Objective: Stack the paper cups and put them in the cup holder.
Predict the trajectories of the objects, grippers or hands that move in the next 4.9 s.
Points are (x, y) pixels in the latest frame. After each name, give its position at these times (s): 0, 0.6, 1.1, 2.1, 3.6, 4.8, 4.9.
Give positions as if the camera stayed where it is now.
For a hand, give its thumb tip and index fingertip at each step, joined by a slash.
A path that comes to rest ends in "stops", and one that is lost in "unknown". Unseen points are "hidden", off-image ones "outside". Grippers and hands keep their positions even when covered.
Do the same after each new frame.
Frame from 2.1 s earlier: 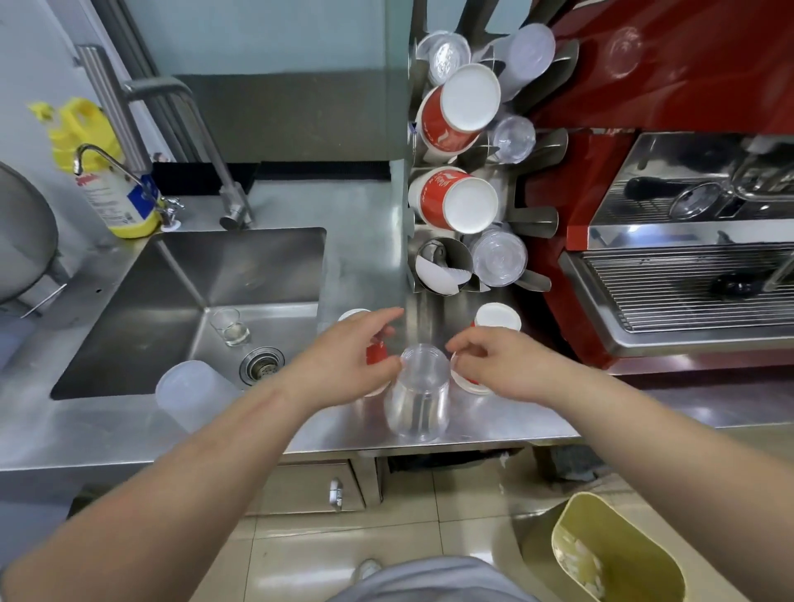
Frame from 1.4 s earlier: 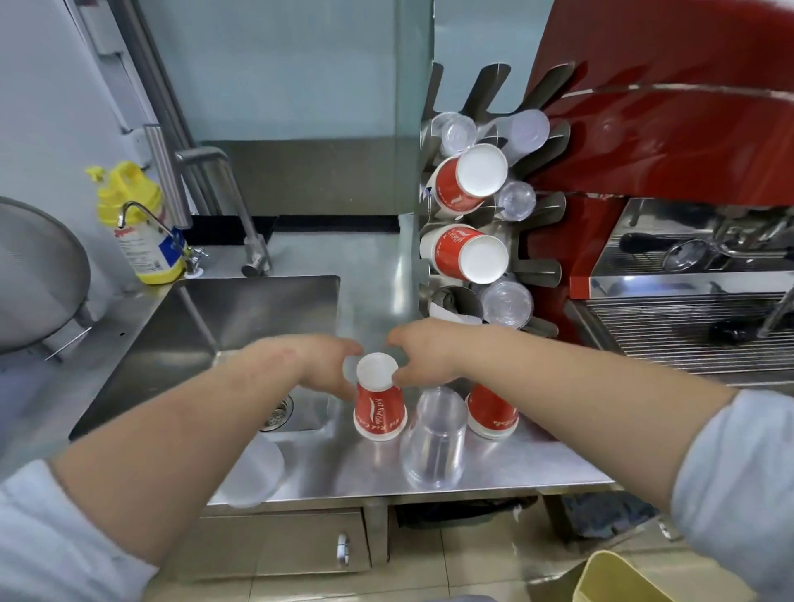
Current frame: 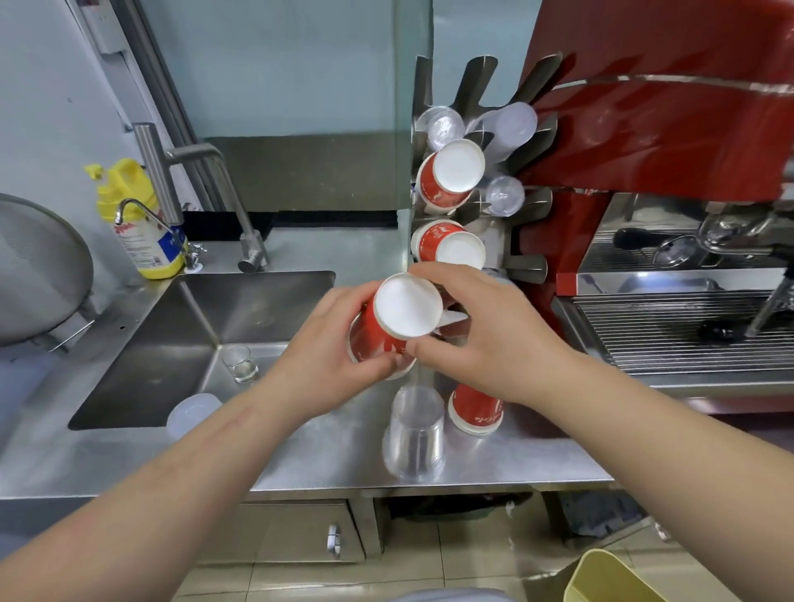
red paper cup: (391, 323) (540, 333) (516, 336) (525, 404) (545, 423) (557, 229) (536, 233)
left hand: (400, 359)/(390, 288) (534, 367)/(525, 292) (511, 363)/(499, 304) (523, 420)/(517, 370) (529, 454)/(510, 399) (508, 274)/(494, 196) (495, 273)/(483, 195)
right hand: (409, 340)/(404, 273) (566, 341)/(557, 273) (531, 342)/(528, 286) (535, 404)/(519, 370) (556, 447)/(557, 382) (585, 270)/(615, 153) (551, 276)/(590, 167)

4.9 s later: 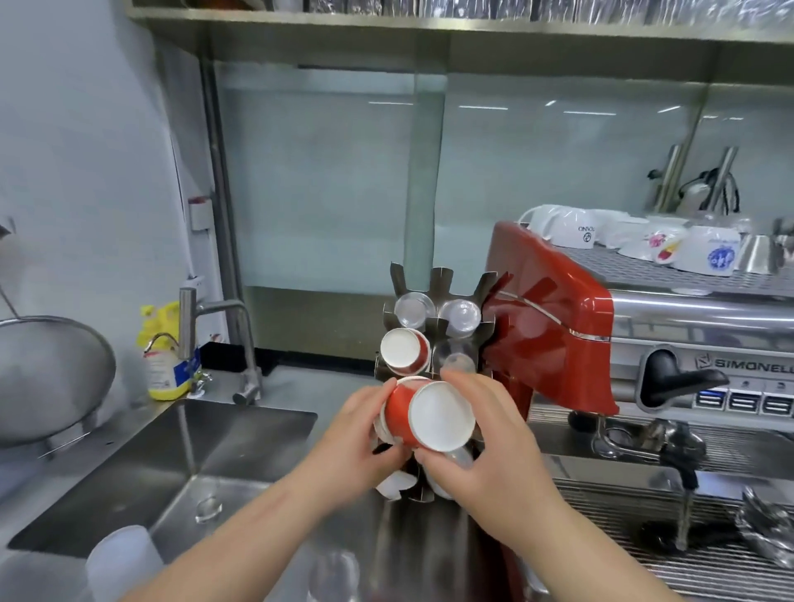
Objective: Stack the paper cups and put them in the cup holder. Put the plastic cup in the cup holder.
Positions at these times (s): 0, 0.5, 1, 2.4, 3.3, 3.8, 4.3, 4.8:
red paper cup: (426, 415) (397, 411) stops
clear plastic cup: (333, 578) (333, 578) (333, 578) (333, 578) (333, 578) (333, 578) outside outside
left hand: (407, 443)/(402, 375) (386, 439)/(393, 380) (383, 442)/(390, 385) (384, 439)/(391, 389) (363, 436)/(371, 430) (325, 524)/(337, 507) outside outside
right hand: (421, 455)/(433, 377) (385, 439)/(400, 369) (386, 443)/(387, 384) (391, 444)/(390, 389) (407, 444)/(416, 438) (396, 505)/(411, 512) outside/(341, 538) outside/(352, 576)

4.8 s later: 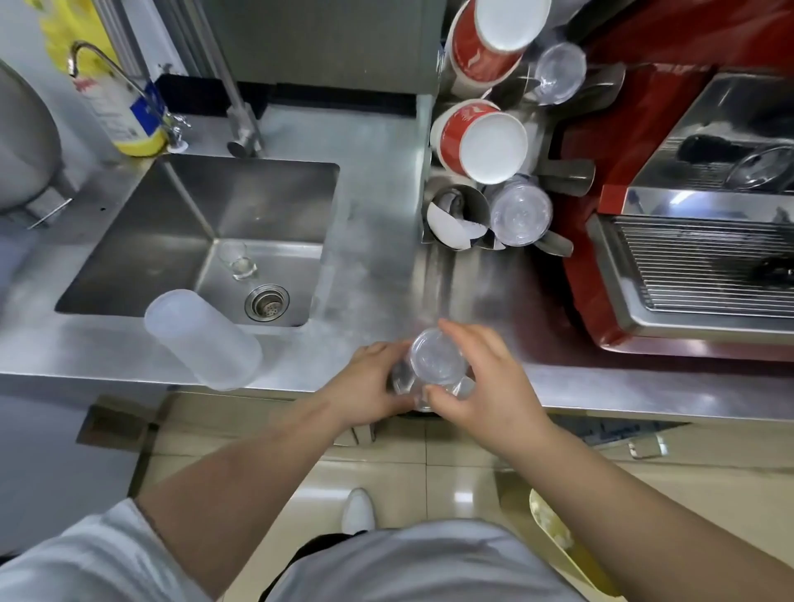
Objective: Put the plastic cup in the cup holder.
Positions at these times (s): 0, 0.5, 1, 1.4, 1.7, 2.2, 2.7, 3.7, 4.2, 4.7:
clear plastic cup: (432, 367) (447, 391) (487, 376) (585, 284) (721, 180) outside outside outside outside outside
left hand: (428, 399)/(422, 359) (431, 421)/(428, 359) (467, 404)/(465, 337) (544, 332)/(554, 281) (616, 256)/(630, 211) (773, 68)/outside outside (567, 20)/outside (566, 19)/outside (574, 12)/outside
right hand: (431, 389)/(439, 321) (452, 423)/(457, 359) (499, 415)/(501, 338) (591, 317)/(605, 211) (761, 208)/outside unknown

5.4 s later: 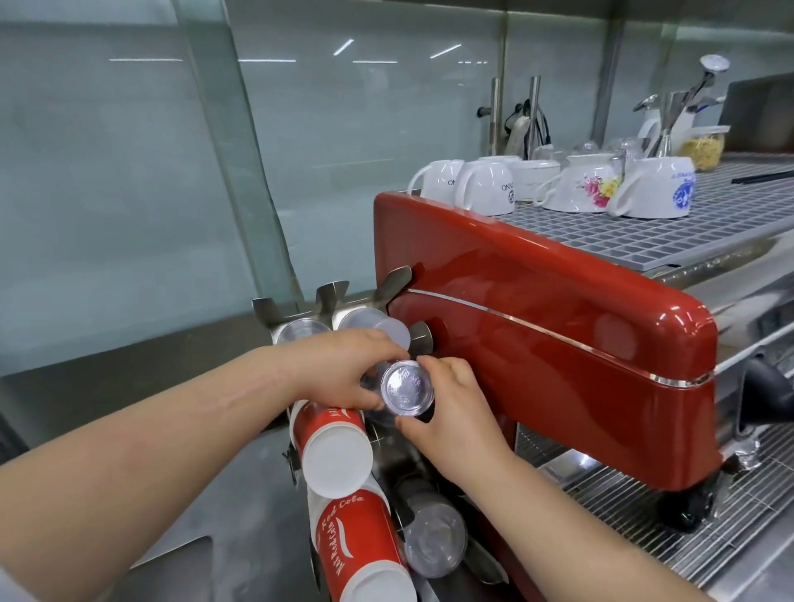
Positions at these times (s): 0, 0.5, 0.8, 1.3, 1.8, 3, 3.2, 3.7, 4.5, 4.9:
clear plastic cup: (401, 387) (395, 391) (397, 389) (396, 386) (393, 392) (399, 405) stops
left hand: (385, 401)/(415, 361) (378, 396)/(396, 363) (377, 399)/(395, 362) (378, 391)/(388, 380) (362, 377)/(379, 378) (229, 416)/(245, 391) (86, 551)/(129, 500) unknown
right hand: (399, 417)/(411, 355) (400, 414)/(401, 366) (401, 409)/(404, 369) (400, 402)/(408, 370) (401, 400)/(413, 377) (303, 389)/(323, 369) (170, 476)/(191, 428) outside outside outside

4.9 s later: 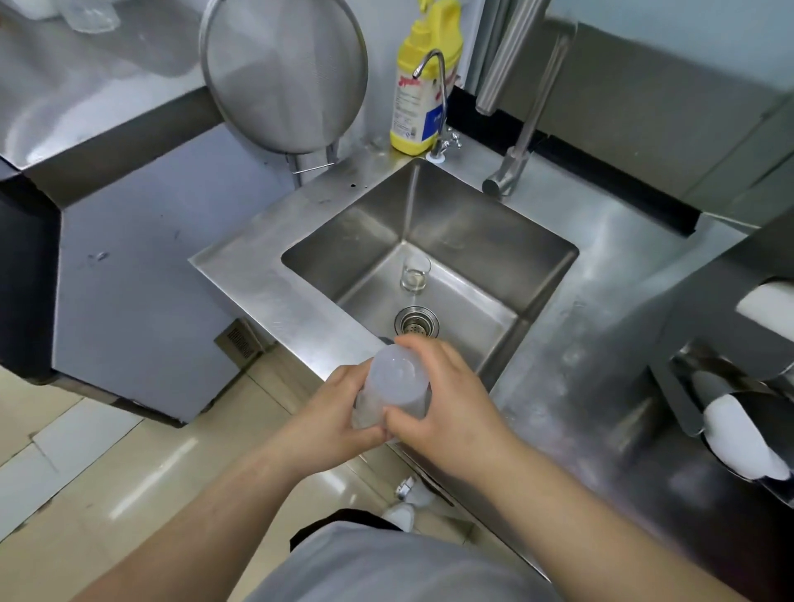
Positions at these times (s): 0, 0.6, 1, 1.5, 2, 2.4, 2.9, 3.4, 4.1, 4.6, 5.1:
tall frosted plastic cup: (392, 390) (435, 410) (492, 419) (756, 475) hidden hidden hidden hidden outside outside outside
left hand: (395, 426)/(399, 372) (409, 442)/(406, 364) (448, 439)/(449, 363) (617, 476)/(613, 357) outside unknown
right hand: (388, 410)/(392, 335) (438, 447)/(459, 375) (501, 460)/(535, 393) (727, 507)/outside unknown

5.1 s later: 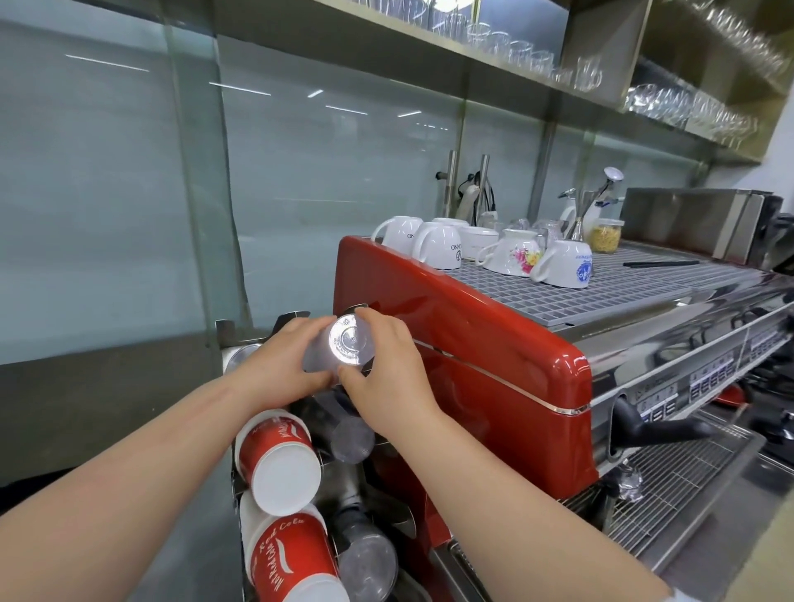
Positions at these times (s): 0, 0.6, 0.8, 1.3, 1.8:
left hand: (337, 378)/(342, 318) (325, 377)/(329, 331) (327, 375)/(331, 330) (330, 373)/(336, 331) (338, 372)/(338, 337)
right hand: (348, 363)/(357, 306) (335, 371)/(346, 318) (335, 371)/(346, 321) (338, 370)/(347, 324) (346, 365)/(346, 328)

